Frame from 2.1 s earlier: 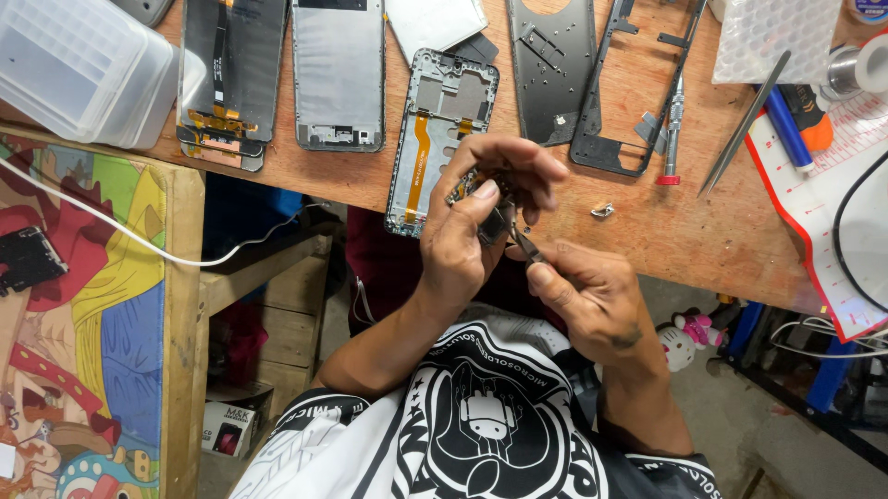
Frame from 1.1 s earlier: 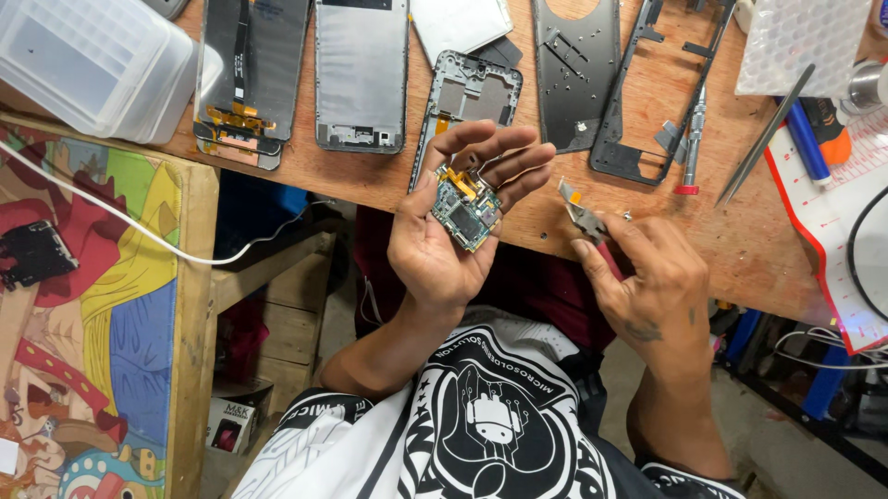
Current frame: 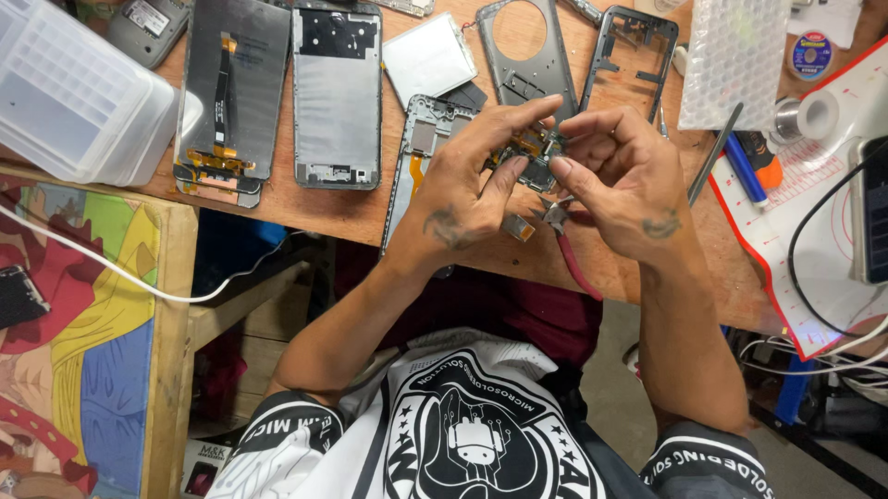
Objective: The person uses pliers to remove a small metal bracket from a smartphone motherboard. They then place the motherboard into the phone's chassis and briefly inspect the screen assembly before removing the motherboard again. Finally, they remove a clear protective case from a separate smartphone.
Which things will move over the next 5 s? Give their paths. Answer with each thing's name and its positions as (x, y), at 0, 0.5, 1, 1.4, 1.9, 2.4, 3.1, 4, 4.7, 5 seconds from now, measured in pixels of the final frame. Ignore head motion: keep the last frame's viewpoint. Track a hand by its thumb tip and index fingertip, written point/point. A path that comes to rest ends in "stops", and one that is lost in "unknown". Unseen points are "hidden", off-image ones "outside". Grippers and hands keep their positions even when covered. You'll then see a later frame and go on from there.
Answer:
smartphone motherboard: (533, 155) (529, 149) (530, 153) (532, 152) (532, 160) (542, 164) (536, 166) (533, 176) (533, 182) (533, 185)
left hand: (526, 163)/(555, 102) (525, 135)/(528, 102) (526, 145)/(527, 114) (528, 148)/(528, 115) (529, 151)/(527, 122) (528, 169)/(540, 112) (529, 173)/(535, 125) (526, 174)/(530, 136) (527, 178)/(529, 143) (522, 182)/(526, 148)
right hand: (558, 163)/(566, 130) (558, 154)/(557, 125) (557, 159)/(556, 132) (543, 171)/(556, 132) (559, 162)/(560, 141) (570, 144)/(584, 122) (553, 171)/(573, 136) (551, 180)/(566, 145) (550, 187)/(567, 151) (552, 190)/(568, 155)

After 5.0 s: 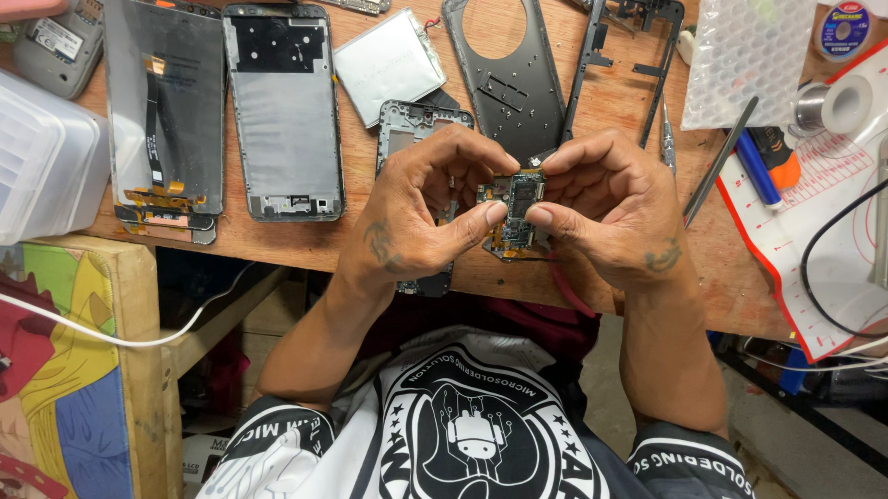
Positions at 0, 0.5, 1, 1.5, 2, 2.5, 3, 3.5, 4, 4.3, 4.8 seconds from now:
smartphone motherboard: (515, 211) (526, 187) (546, 177) (544, 183) stops
left hand: (501, 213)/(503, 171) (495, 166)/(493, 141) (516, 220)/(511, 175) (516, 229)/(509, 185) (517, 234)/(510, 188) stops
right hand: (537, 211)/(555, 167) (553, 194)/(563, 124) (579, 163)/(593, 133) (578, 165)/(580, 126) (577, 171)/(576, 131) stops

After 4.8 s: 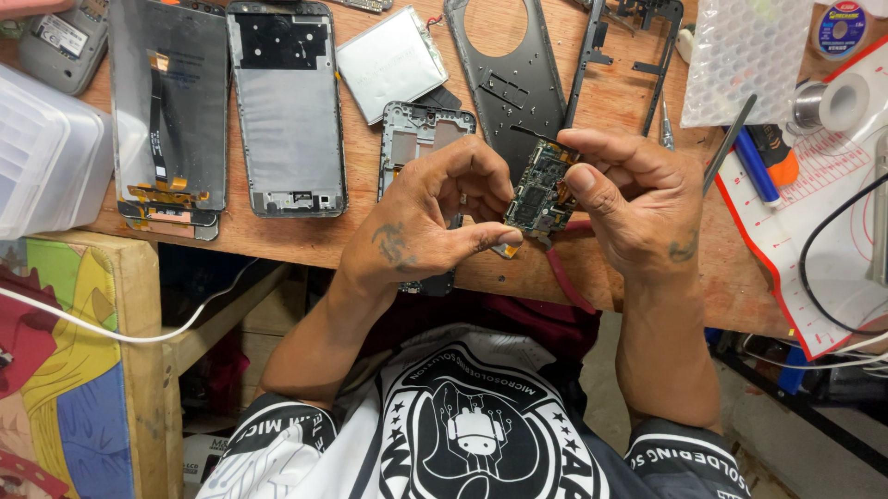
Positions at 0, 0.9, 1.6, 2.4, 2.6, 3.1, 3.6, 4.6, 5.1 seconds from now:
smartphone motherboard: (541, 189) (540, 184) (553, 182) (556, 187) (528, 189) (522, 206) (507, 198) (495, 182) (502, 183)
phone chassis with black screen and orange ribbon cable: (419, 193) (419, 193) (419, 193) (419, 193) (415, 207) (428, 230) (425, 358) stops
left hand: (518, 241)/(508, 195) (510, 204)/(502, 197) (490, 197)/(491, 204) (361, 310)/(341, 303) (376, 313)/(349, 306) (394, 304)/(371, 303) (475, 239)/(451, 207) (476, 178)/(470, 169) (485, 202)/(497, 176)
right hand: (578, 175)/(574, 138) (570, 176)/(574, 136) (584, 161)/(594, 130) (582, 167)/(598, 134) (559, 177)/(571, 133) (537, 184)/(532, 137) (522, 175)/(513, 137) (529, 185)/(519, 135) (532, 178)/(524, 129)

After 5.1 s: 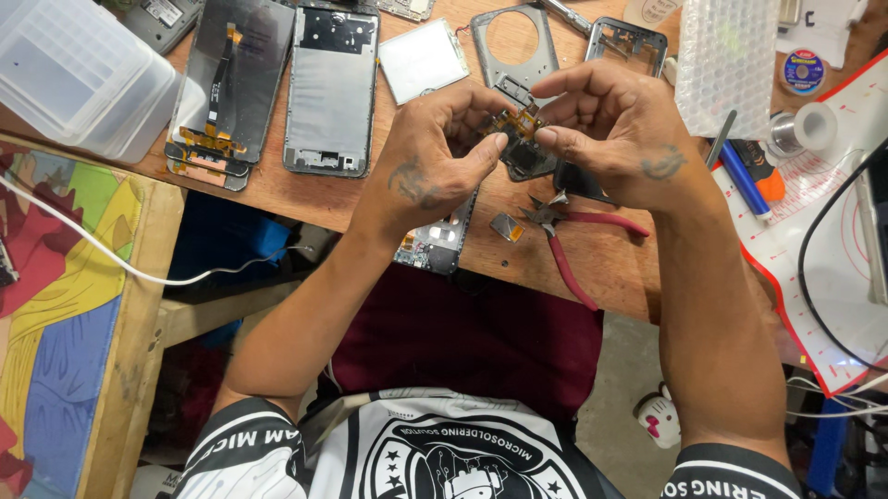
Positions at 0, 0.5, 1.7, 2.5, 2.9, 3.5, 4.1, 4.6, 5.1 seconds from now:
smartphone motherboard: (518, 129) (330, 124) (358, 219) (373, 218) stops
phone chassis with black screen and orange ribbon cable: (443, 194) (443, 194) (416, 197) (451, 182) (469, 165) (469, 168) (470, 183) (473, 174) (477, 165)
left hand: (502, 138)/(513, 119) (307, 140)/(295, 108) (368, 253)/(326, 217) (378, 249)/(347, 219) (364, 239)/(326, 210) (419, 221)/(457, 200) (429, 197)/(517, 190) (429, 196)/(514, 191) (431, 206)/(518, 201)
right hand: (542, 136)/(537, 93) (548, 106)/(554, 75) (462, 189)/(471, 101) (498, 162)/(505, 92) (529, 133)/(530, 70) (535, 137)/(533, 68) (523, 150)/(507, 88) (517, 148)/(516, 82) (540, 135)/(530, 83)

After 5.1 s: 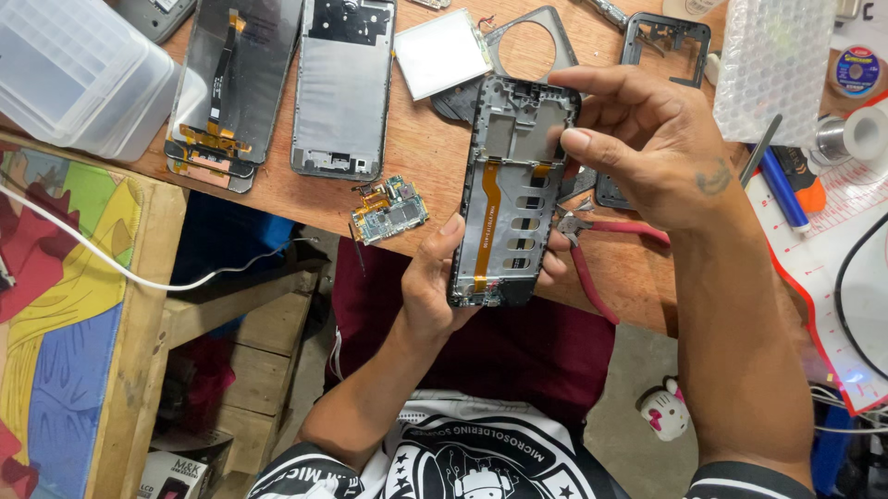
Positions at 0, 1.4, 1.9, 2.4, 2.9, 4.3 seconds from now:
phone chassis with black screen and orange ribbon cable: (511, 193) (523, 187) (523, 188) (525, 188) (538, 161) (558, 118)
left hand: (448, 214)/(540, 210) (470, 213)/(542, 198) (461, 211)/(546, 197) (463, 209)/(548, 198) (549, 250)/(508, 148) (564, 228)/(498, 130)
right hand: (569, 141)/(560, 82) (561, 214)/(561, 197) (574, 213)/(569, 187) (566, 194)/(562, 166) (596, 235)/(583, 169) (583, 134)/(586, 107)

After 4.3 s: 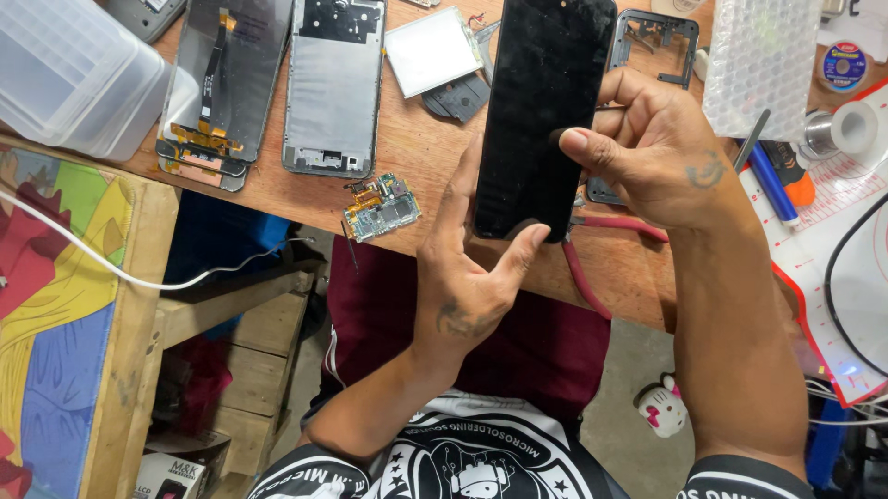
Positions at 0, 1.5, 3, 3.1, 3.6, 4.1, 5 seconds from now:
phone chassis with black screen and orange ribbon cable: (541, 118) (545, 118) (514, 196) (512, 196) (523, 180) (520, 177) (518, 128)
left hand: (549, 225)/(482, 129) (526, 224)/(487, 161) (523, 89)/(498, 101) (496, 81)/(495, 91) (450, 107)/(478, 81) (536, 152)/(476, 53) (483, 193)/(477, 137)
right hand: (567, 133)/(570, 106) (571, 138)/(564, 109) (535, 220)/(538, 194) (539, 216)/(540, 193) (559, 200)/(543, 163) (558, 198)/(548, 165) (525, 202)/(560, 37)

